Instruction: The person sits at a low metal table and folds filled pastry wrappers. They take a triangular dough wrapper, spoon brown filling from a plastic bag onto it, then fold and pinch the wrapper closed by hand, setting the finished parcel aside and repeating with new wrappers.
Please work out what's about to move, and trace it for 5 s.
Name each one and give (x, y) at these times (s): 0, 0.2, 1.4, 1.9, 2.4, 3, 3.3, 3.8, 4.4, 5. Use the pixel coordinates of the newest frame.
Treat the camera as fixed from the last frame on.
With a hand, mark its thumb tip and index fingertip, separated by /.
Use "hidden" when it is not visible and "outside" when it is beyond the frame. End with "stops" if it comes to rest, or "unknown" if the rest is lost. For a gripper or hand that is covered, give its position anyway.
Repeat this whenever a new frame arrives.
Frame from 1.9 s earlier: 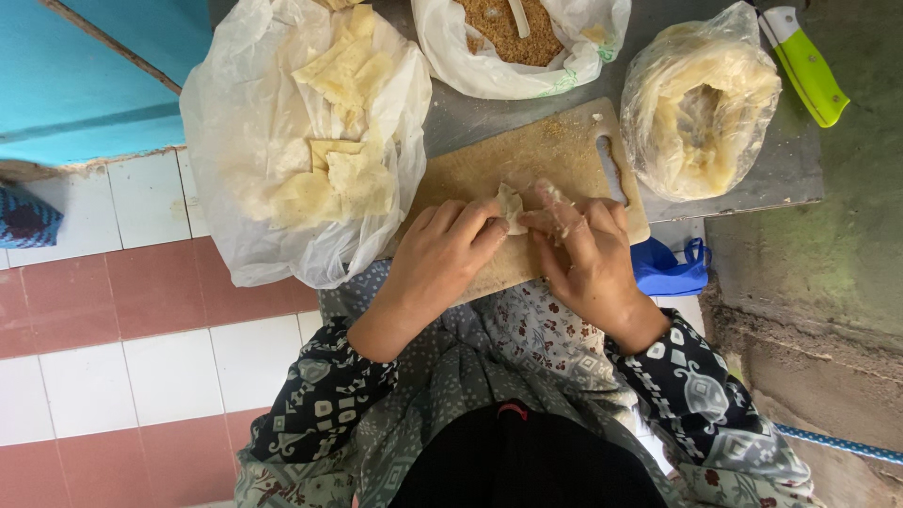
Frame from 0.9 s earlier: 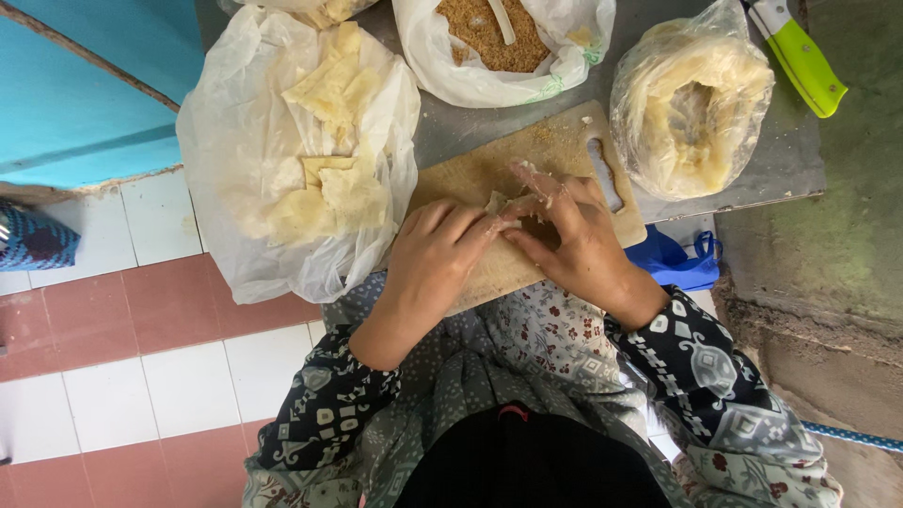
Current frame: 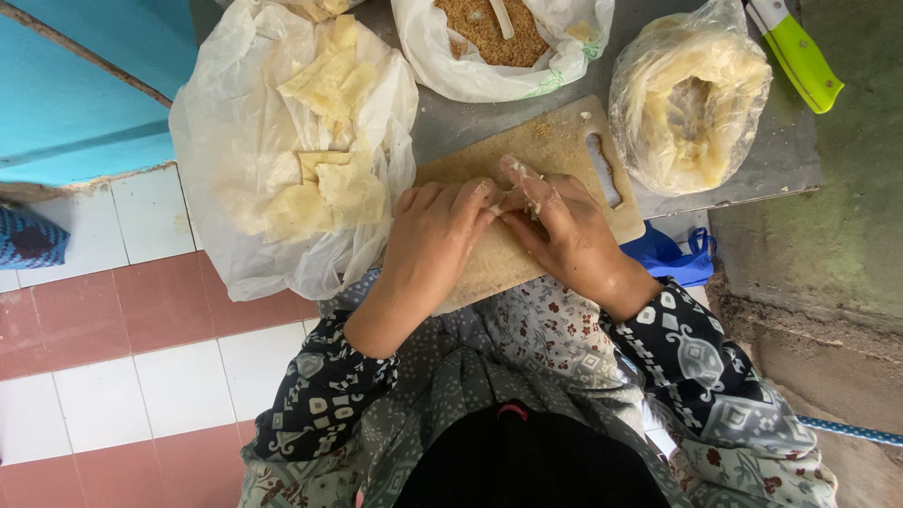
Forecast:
pale triangular dough wrapper: hidden hidden hidden (284, 190) (419, 216) (509, 211) (500, 215) (491, 219) stops
thin torn dough wrapper piece: hidden hidden hidden hidden hidden hidden hidden hidden (310, 152) (328, 122)
left hand: (487, 216)/(484, 187) (478, 219)/(486, 195) (259, 220)/(234, 196) (260, 179)/(254, 169) (382, 199)/(381, 181) (492, 201)/(491, 190) (413, 190)/(403, 176) (318, 164)/(305, 156) (292, 157)/(285, 147) (295, 157)/(286, 123)

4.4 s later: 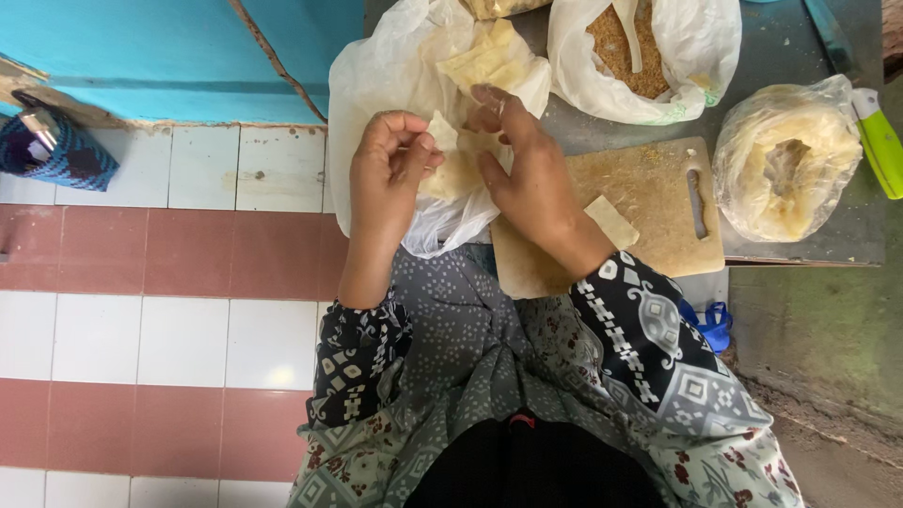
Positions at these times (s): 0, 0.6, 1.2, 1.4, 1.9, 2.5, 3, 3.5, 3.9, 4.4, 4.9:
thin torn dough wrapper piece: (440, 135) (473, 112) (477, 163) (478, 167) (612, 191) (632, 237) (594, 259) (600, 256) (558, 273) (596, 260) (593, 253)
left hand: (424, 136)/(420, 126) (431, 136)/(437, 105) (472, 160)/(469, 151) (467, 159)/(463, 151) (445, 154)/(449, 136) (451, 216)/(472, 161) (583, 259)/(579, 248) (575, 257)/(580, 239) (556, 288)/(555, 267) (495, 209)/(488, 171) (579, 249)/(574, 236)
right hand: (480, 155)/(478, 91) (489, 99)/(505, 14) (476, 159)/(492, 48) (485, 166)/(496, 64) (647, 193)/(662, 139) (662, 226)/(670, 179) (613, 253)/(639, 210) (625, 267)/(656, 203) (581, 267)/(612, 208) (576, 258)/(630, 198) (616, 246)/(624, 198)

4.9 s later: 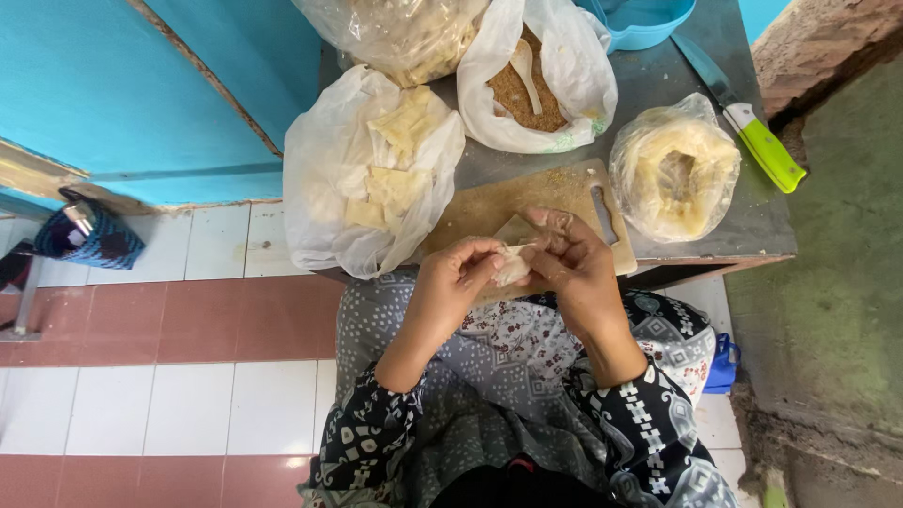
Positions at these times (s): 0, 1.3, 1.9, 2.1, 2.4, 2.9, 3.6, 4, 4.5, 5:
pale triangular dough wrapper: (516, 230) (518, 247) (519, 244) (514, 250) (521, 251) (525, 248) (525, 248) (527, 250) (523, 250) (520, 253)
white plastic spoon: (526, 73) (526, 73) (526, 73) (526, 73) (526, 73) (526, 73) (540, 81) (535, 90) (564, 108) (556, 246)
left hand: (499, 262)/(497, 252) (533, 298)/(513, 259) (534, 302)/(516, 257) (534, 309)/(515, 258) (507, 271)/(505, 249) (508, 265)/(485, 244) (505, 263)/(487, 255) (507, 266)/(501, 245) (506, 262)/(495, 242) (497, 260)/(488, 238)
right hand: (528, 254)/(532, 212) (691, 197)/(670, 179) (579, 246)/(548, 233) (555, 256)/(520, 224) (576, 256)/(527, 221) (584, 130)/(576, 116) (563, 83)/(566, 79) (558, 89)/(553, 86) (596, 111)/(594, 113) (604, 265)/(600, 253)

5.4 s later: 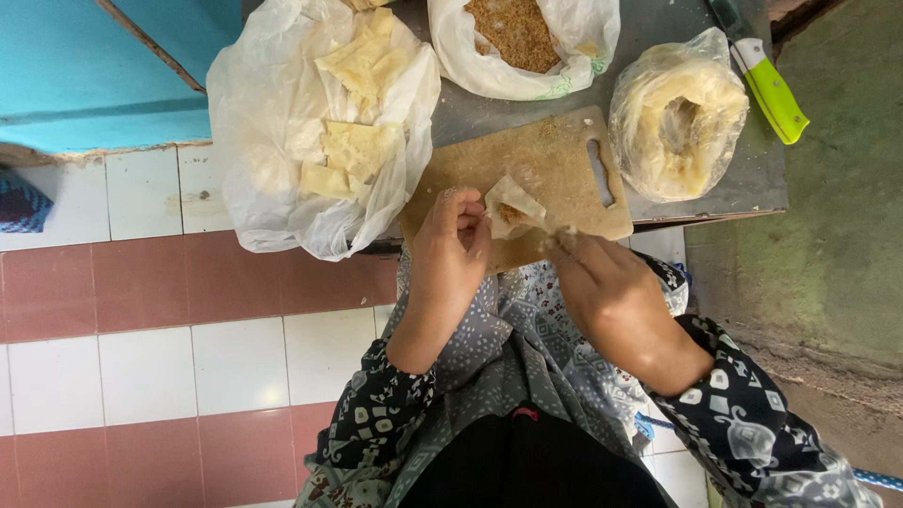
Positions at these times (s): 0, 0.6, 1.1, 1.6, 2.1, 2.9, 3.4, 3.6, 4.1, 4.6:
white plastic spoon: (532, 219) (526, 21) stops
left hand: (483, 221)/(474, 194) (491, 220)/(480, 173) (498, 226)/(493, 218) (498, 223)/(494, 215) (497, 227)/(498, 213) (494, 262)/(488, 217) (495, 211)/(487, 197) (497, 218)/(490, 208) (494, 207)/(483, 205) (497, 220)/(494, 201)
right hand: (566, 276)/(553, 247) (566, 101)/(570, 51) (539, 213)/(550, 202) (535, 205)/(540, 186) (537, 247)/(523, 220) (512, 243)/(519, 228) (512, 217)/(522, 213) (516, 226)/(517, 212) (513, 211)/(523, 204) (514, 223)/(515, 203)

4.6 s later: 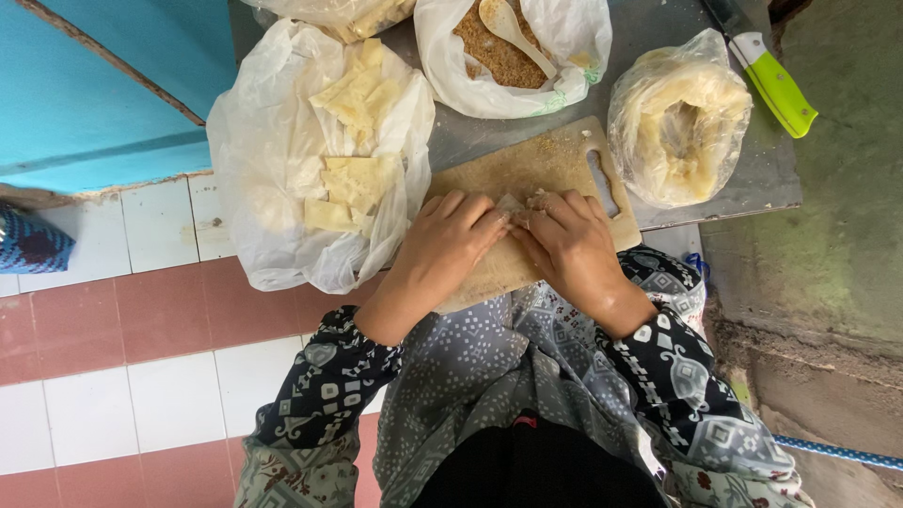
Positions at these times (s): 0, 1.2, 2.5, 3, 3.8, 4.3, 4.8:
pale triangular dough wrapper: hidden hidden hidden hidden (382, 142) (369, 174) (390, 167)
stack of yellow dough wrappers: (360, 182) (360, 182) (360, 182) (360, 182) (364, 156) (359, 179) (365, 183)
left hand: (502, 236)/(498, 217) (488, 212)/(492, 190) (310, 172)/(296, 150) (320, 176)/(300, 143) (329, 163)/(339, 143) (372, 193)/(372, 169) (353, 188)/(347, 173)
right hand: (520, 238)/(520, 217) (517, 218)/(516, 177) unknown

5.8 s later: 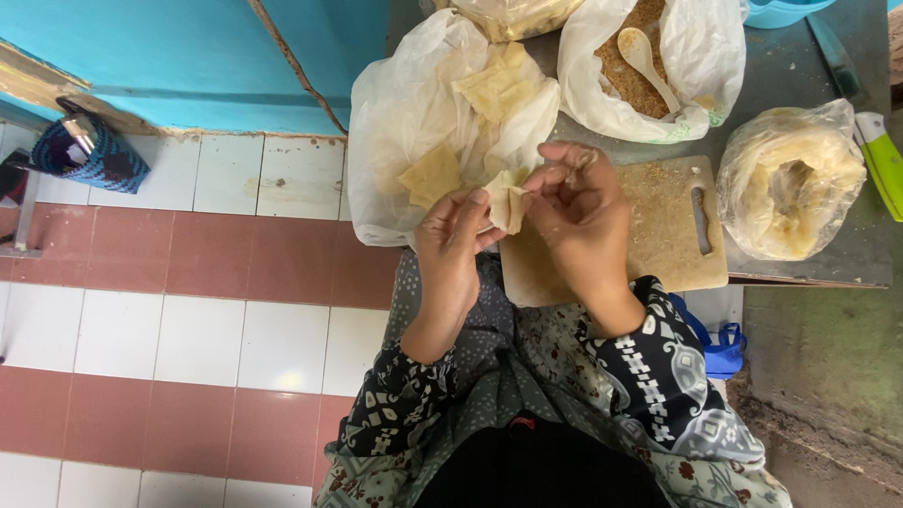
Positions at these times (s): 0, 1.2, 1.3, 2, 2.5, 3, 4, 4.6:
pale triangular dough wrapper: (506, 200) (582, 259) (585, 260) (593, 259) (594, 256) (600, 256) (570, 266) (585, 262)
left hand: (475, 198)/(487, 197) (551, 255)/(550, 233) (549, 260)/(553, 242) (558, 250)/(552, 245) (566, 251)/(561, 233) (565, 276)/(577, 245) (553, 263)/(545, 240) (555, 268)/(548, 262)
right hand: (529, 196)/(548, 148) (617, 254)/(631, 219) (662, 254)/(674, 227) (811, 225)/(792, 209) (637, 264)/(609, 219) (633, 269)/(627, 220) (609, 271)/(582, 227) (665, 100)/(679, 49)

